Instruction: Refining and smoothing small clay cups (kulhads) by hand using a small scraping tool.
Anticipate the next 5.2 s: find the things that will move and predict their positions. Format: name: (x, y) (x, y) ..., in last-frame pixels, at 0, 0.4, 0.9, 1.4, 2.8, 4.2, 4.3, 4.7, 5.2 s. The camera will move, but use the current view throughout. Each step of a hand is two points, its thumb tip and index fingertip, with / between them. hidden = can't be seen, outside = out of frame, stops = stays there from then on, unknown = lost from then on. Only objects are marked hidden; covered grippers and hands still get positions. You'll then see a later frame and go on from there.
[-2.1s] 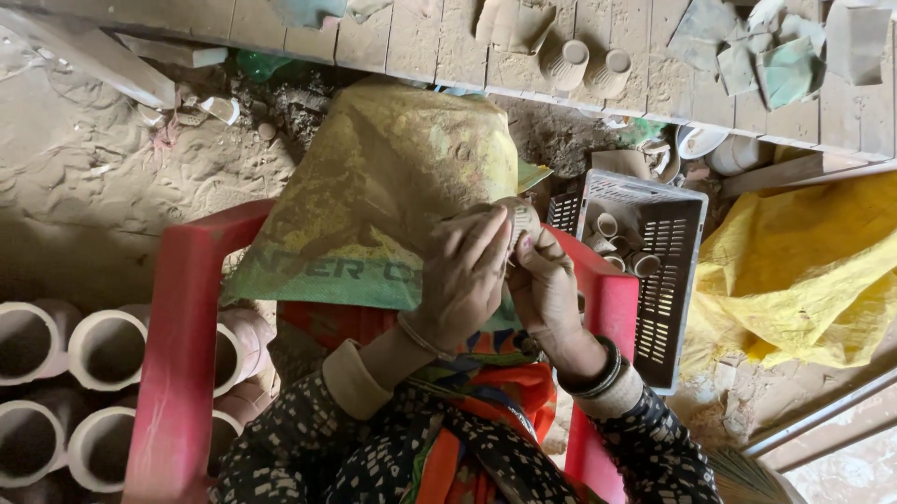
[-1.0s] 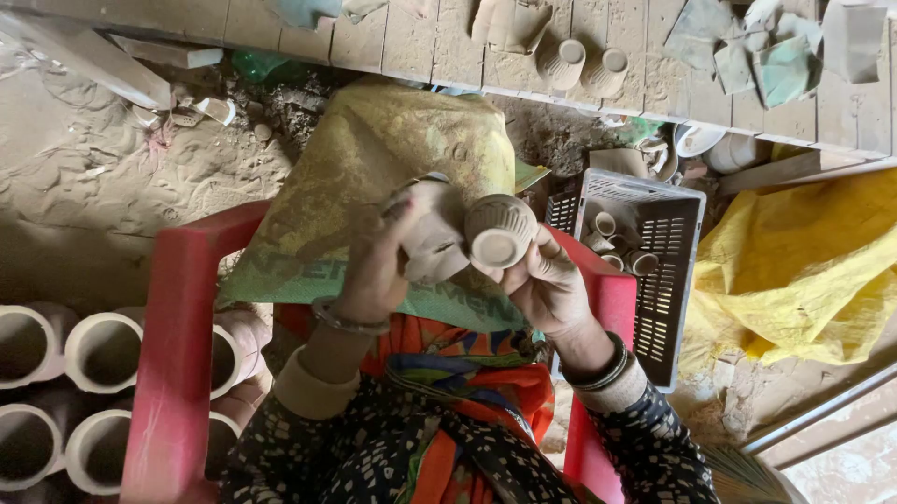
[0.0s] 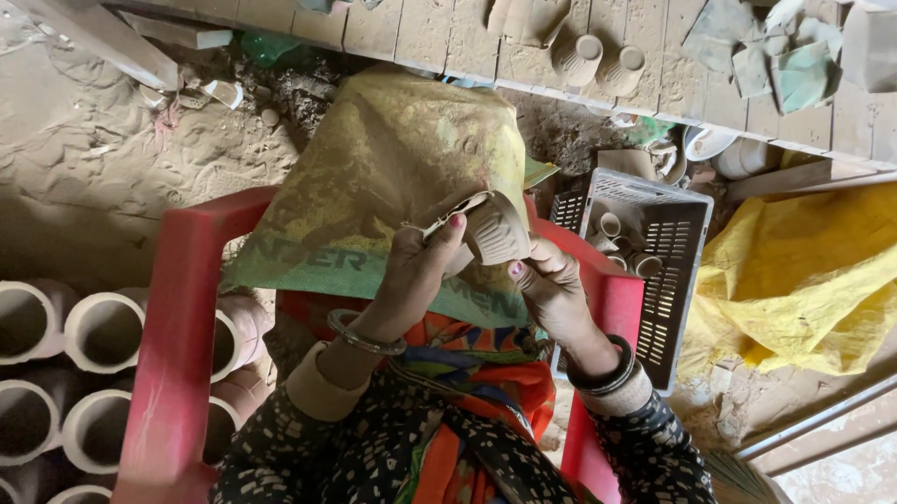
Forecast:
small ribbed clay cup: (496, 230) (503, 230) (518, 232) (485, 260) (482, 272) (568, 265) (588, 272) (606, 276) (609, 235)
worn folded sandpaper piece: (448, 227) (440, 218) (444, 219) (469, 222) (463, 296) (434, 245) (439, 244) (440, 242) (339, 182)
left hand: (459, 220)/(478, 194) (440, 216)/(459, 210) (445, 225)/(460, 191) (487, 224)/(500, 195) (499, 248)/(507, 238) (400, 206)/(438, 195) (406, 207)/(444, 197) (401, 203)/(443, 194) (294, 136)/(342, 130)
right hand: (512, 268)/(504, 247) (507, 273)/(512, 241) (522, 273)/(528, 238) (492, 285)/(496, 277) (495, 296)/(490, 279) (605, 236)/(562, 226) (624, 242)/(569, 231) (637, 225)/(580, 241) (642, 207)/(600, 197)

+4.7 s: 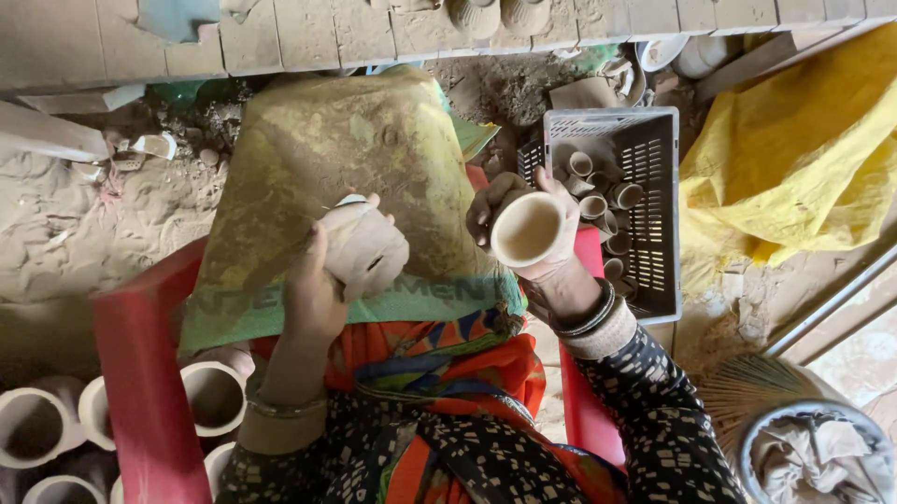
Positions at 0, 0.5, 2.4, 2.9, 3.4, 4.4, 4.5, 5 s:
small ribbed clay cup: (530, 231) (528, 185) outside outside outside hidden hidden hidden
small ribbed clay cup: hidden hidden outside outside outside (251, 145) (258, 155) (276, 190)
worn folded sandpaper piece: (364, 246) (240, 222) hidden hidden (215, 250) (213, 239) (211, 236) (163, 218)
left hand: (306, 223)/(353, 197) (165, 194)/(226, 166) unknown
right hand: (550, 167)/(499, 201) (555, 144)/(513, 146) outside outside outside (276, 88)/(217, 119) (275, 98)/(224, 136) (301, 128)/(248, 171)

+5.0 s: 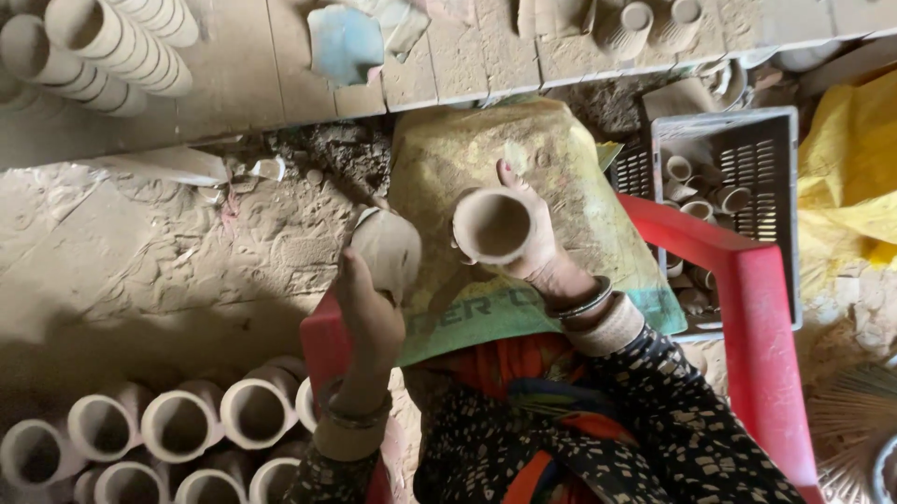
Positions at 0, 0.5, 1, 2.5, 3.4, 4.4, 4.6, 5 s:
small ribbed clay cup: (493, 225) (478, 266) (475, 261) hidden (532, 270) (506, 284) (510, 289) (523, 305)
worn folded sandpaper piece: (387, 252) (456, 290) (408, 252) (482, 304) (499, 281) (489, 274) (493, 287) (503, 320)
left hand: (348, 255)/(377, 226) (500, 304)/(488, 242) (363, 237)/(383, 195) (546, 347)/(554, 312) (512, 255)/(528, 223) (502, 262)/(514, 230) (594, 321)/(599, 264) (519, 238)/(541, 224)
right hand: (513, 164)/(466, 207) (460, 265)/(437, 245) (497, 217)/(460, 249) (514, 316)/(491, 301) (533, 228)/(549, 232) (501, 299)/(492, 287) (541, 297)/(533, 310) (518, 292)/(523, 278)

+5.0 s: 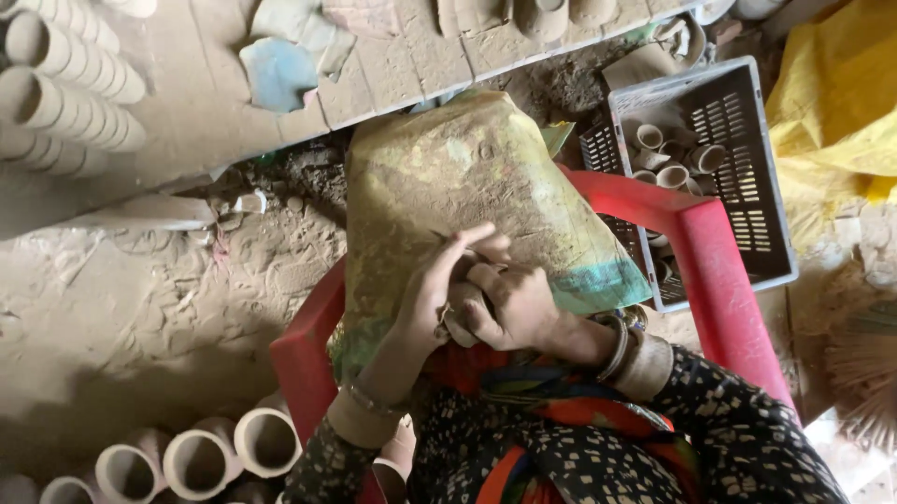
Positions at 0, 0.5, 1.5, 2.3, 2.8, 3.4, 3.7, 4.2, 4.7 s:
small ribbed clay cup: (469, 301) (468, 301) (466, 301) (478, 282) (479, 286) (480, 292) (471, 294) hidden hidden
worn folded sandpaper piece: (457, 319) (456, 318) (454, 315) (443, 283) (484, 338) (478, 315) (462, 314) (471, 332) (457, 301)
left hand: (454, 236)/(479, 218) (464, 264)/(468, 227) (438, 232)/(470, 211) (463, 283)/(480, 246) (470, 309)/(475, 249) (470, 320)/(476, 259) (449, 303)/(467, 264) (488, 333)/(482, 276) (470, 283)/(462, 241)
right hand: (465, 289)/(472, 275) (464, 281)/(466, 273) (471, 299)/(463, 284) (470, 284)/(477, 271) (466, 299)/(460, 294) (467, 298)/(463, 293) (469, 291)/(473, 284) (459, 308)/(453, 292) (464, 296)/(464, 286)

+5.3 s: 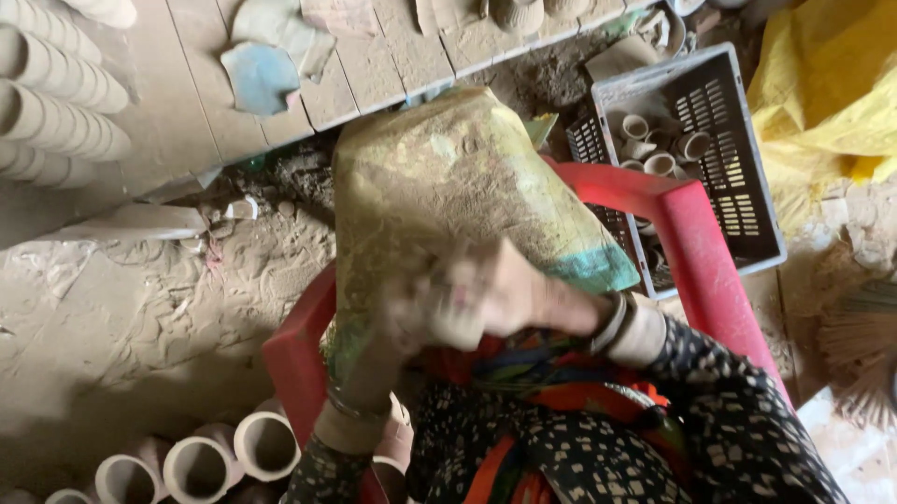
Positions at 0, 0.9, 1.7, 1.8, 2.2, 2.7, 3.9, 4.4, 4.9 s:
small ribbed clay cup: (455, 301) (479, 208) (471, 228) (447, 226) (415, 251) (425, 217) (429, 243) (448, 237) (428, 229)
worn folded sandpaper piece: (437, 315) (391, 265) (397, 260) (391, 254) (384, 264) (397, 256) (375, 256) (399, 263) (412, 242)
left hand: (394, 269)/(413, 245) (370, 243)/(377, 229) (374, 244)/(380, 240) (369, 244)/(375, 240) (359, 249)/(368, 219) (375, 262)/(368, 231) (365, 267)/(375, 226) (406, 265)/(389, 231) (391, 260)/(395, 225)
right hand: (452, 309)/(447, 295) (493, 185)/(448, 212) (510, 200)/(452, 199) (493, 207)/(441, 194) (428, 279)/(423, 234) (443, 261)/(429, 233) (457, 270)/(442, 245) (456, 267)/(447, 255) (443, 275)/(436, 279)

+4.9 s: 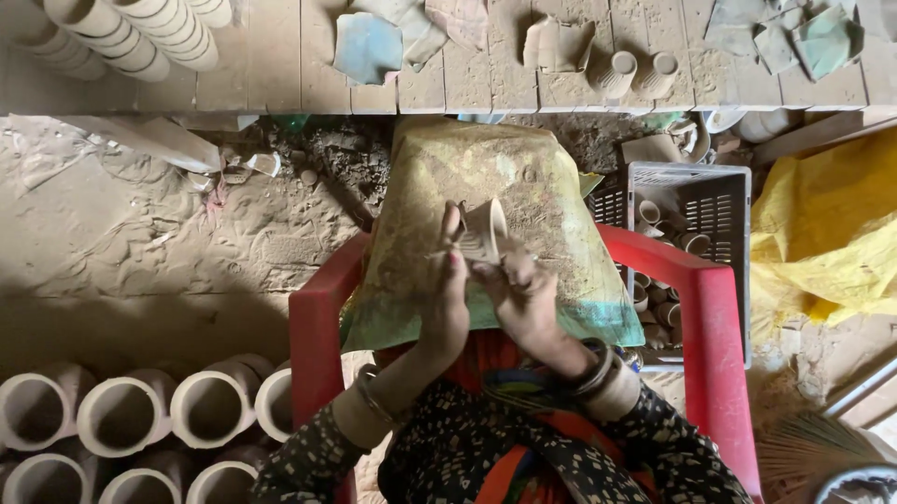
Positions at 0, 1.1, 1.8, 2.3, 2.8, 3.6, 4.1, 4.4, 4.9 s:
small ribbed clay cup: (484, 232) (489, 271) (609, 273) (649, 261) (623, 267) (663, 266) (666, 269) (636, 262) (626, 271)
worn folded sandpaper piece: (454, 241) (472, 301) (595, 258) (638, 283) (618, 272) (615, 287) (628, 284) (622, 277) (607, 256)
left hand: (430, 250)/(442, 220) (461, 256)/(480, 258) (611, 308)/(629, 278) (652, 305)/(649, 296) (634, 305)/(646, 289) (617, 293)/(625, 288) (653, 296)/(661, 284) (644, 276)/(651, 267) (628, 291)/(639, 277)
right hand: (479, 280)/(475, 281) (476, 281)/(507, 247) (617, 240)/(579, 245) (665, 256)/(643, 236) (649, 242)/(621, 238) (687, 240)/(645, 227) (683, 251)/(673, 225) (676, 239)/(663, 205) (626, 263)/(626, 244)

